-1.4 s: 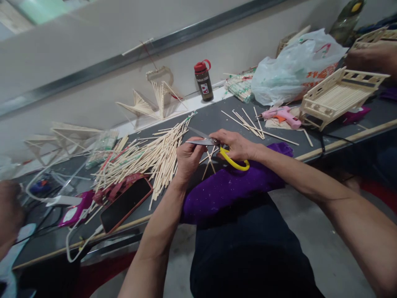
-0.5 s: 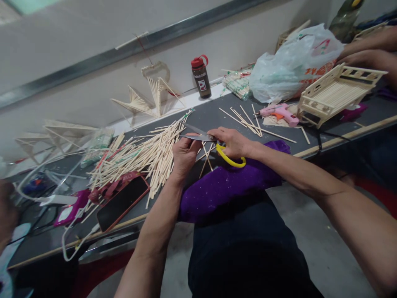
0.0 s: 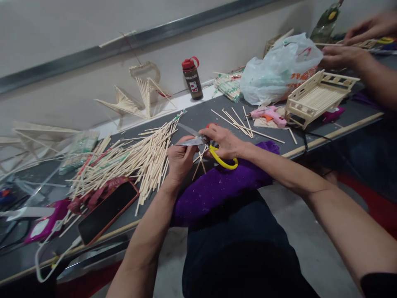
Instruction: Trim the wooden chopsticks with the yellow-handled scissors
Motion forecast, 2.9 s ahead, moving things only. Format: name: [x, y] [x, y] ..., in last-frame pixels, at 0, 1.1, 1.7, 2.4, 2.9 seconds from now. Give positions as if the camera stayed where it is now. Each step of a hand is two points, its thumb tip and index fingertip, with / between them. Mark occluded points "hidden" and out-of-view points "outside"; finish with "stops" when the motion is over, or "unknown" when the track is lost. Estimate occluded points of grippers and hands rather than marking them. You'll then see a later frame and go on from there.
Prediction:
scissors with yellow and red handles: [211, 147] [217, 137] [219, 139] stops
left hand: [195, 142]/[198, 143] [199, 149]/[203, 145] [199, 146]/[201, 141] stops
right hand: [206, 152]/[198, 136] [217, 140]/[216, 131] [249, 129]/[245, 130] [318, 110]/[319, 113] [317, 107]/[326, 107]

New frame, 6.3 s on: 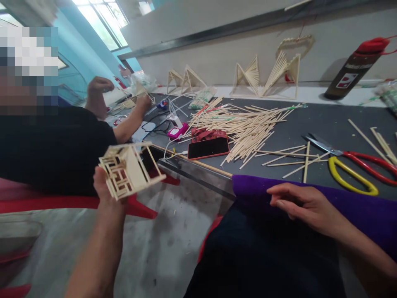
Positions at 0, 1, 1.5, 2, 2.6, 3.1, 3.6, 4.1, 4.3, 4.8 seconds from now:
miniature bed made of wooden sticks: [130, 169] [104, 133] [85, 107] stops
small bundle of wooden chopsticks: [298, 157] [298, 157] [298, 157] [298, 157] [300, 155] [286, 145] [296, 149] [291, 154] [291, 154] [292, 146]
right hand: [275, 202]/[267, 194] [273, 202]/[265, 196] [275, 205]/[266, 198] [273, 201]/[263, 196] [360, 171]/[343, 169] [350, 154]/[342, 153] [345, 160]/[338, 159] [342, 164]/[340, 161] stops

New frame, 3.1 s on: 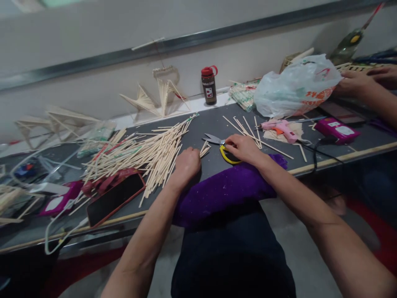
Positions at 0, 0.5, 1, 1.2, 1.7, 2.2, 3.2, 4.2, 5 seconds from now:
small bundle of wooden chopsticks: [202, 151] [207, 153] [205, 159] [205, 159] [202, 152] [200, 132] [198, 140] [203, 143] [204, 130]
left hand: [199, 156]/[198, 158] [197, 158]/[199, 159] [200, 160]/[201, 160] [202, 160]/[202, 161] [196, 155]/[199, 154] [202, 134]/[207, 136] [202, 141]/[206, 147] [206, 148]/[210, 152] [204, 146]/[209, 145]
right hand: [227, 146]/[226, 145] [227, 150]/[227, 150] [231, 152]/[231, 149] [231, 152]/[230, 149] [232, 153]/[231, 150] [232, 155]/[231, 151] [188, 132]/[188, 130] [190, 145]/[193, 145] [194, 132]/[199, 135]

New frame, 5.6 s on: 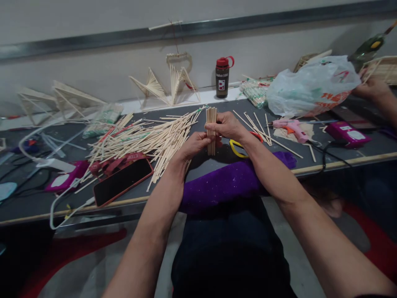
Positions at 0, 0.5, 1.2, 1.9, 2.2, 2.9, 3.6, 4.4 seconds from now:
small bundle of wooden chopsticks: [212, 131] [213, 126] [213, 126] [216, 126] [216, 124] [213, 132] stops
left hand: [218, 138]/[220, 143] [216, 135]/[217, 135] [215, 136]/[214, 134] unknown
right hand: [206, 126]/[212, 130] [208, 120]/[216, 126] [208, 121]/[216, 125] [207, 118]/[218, 125] [210, 119]/[217, 125] [208, 126]/[215, 132] [211, 121]/[215, 125] [207, 123]/[214, 128]

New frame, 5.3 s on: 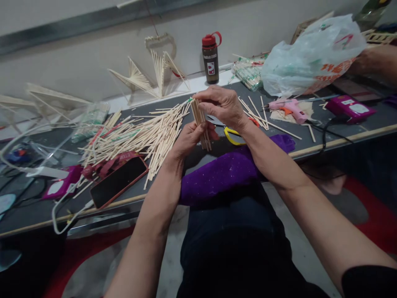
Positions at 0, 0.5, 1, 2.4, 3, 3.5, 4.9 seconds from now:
scissors with yellow and red handles: [233, 132] [233, 132] [233, 132] [230, 128] [231, 124] [241, 118] [246, 129]
small bundle of wooden chopsticks: [201, 124] [201, 122] [204, 128] [192, 128] [188, 127] [192, 127] [205, 135]
left hand: [208, 124]/[214, 129] [208, 123]/[213, 131] [211, 128]/[215, 135] [201, 114]/[201, 124] [196, 112]/[197, 122] [200, 116]/[200, 126] [214, 132]/[211, 145]
right hand: [200, 104]/[192, 100] [195, 111]/[191, 109] [194, 116]/[207, 120] [233, 131]/[237, 124] [234, 131]/[233, 110] [238, 125]/[239, 106] [242, 142]/[229, 118]

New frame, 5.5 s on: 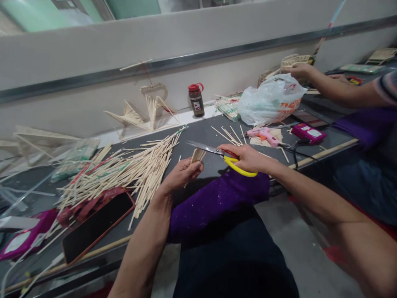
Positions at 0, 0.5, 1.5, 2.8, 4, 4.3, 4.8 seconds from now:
scissors with yellow and red handles: [227, 157] [210, 143] [227, 148] [215, 153] [213, 154] [224, 145] [237, 145]
small bundle of wooden chopsticks: [195, 163] [180, 160] [182, 157] [186, 156] [179, 156] stops
left hand: [203, 162]/[200, 173] [187, 152]/[189, 158] [186, 150]/[191, 154] [192, 150]/[195, 153] [181, 145]/[184, 149] stops
right hand: [229, 162]/[216, 151] [203, 155]/[201, 139] [222, 159]/[218, 141] [210, 161]/[210, 147] [212, 159]/[214, 148] [222, 148]/[226, 141] [236, 146]/[241, 142]

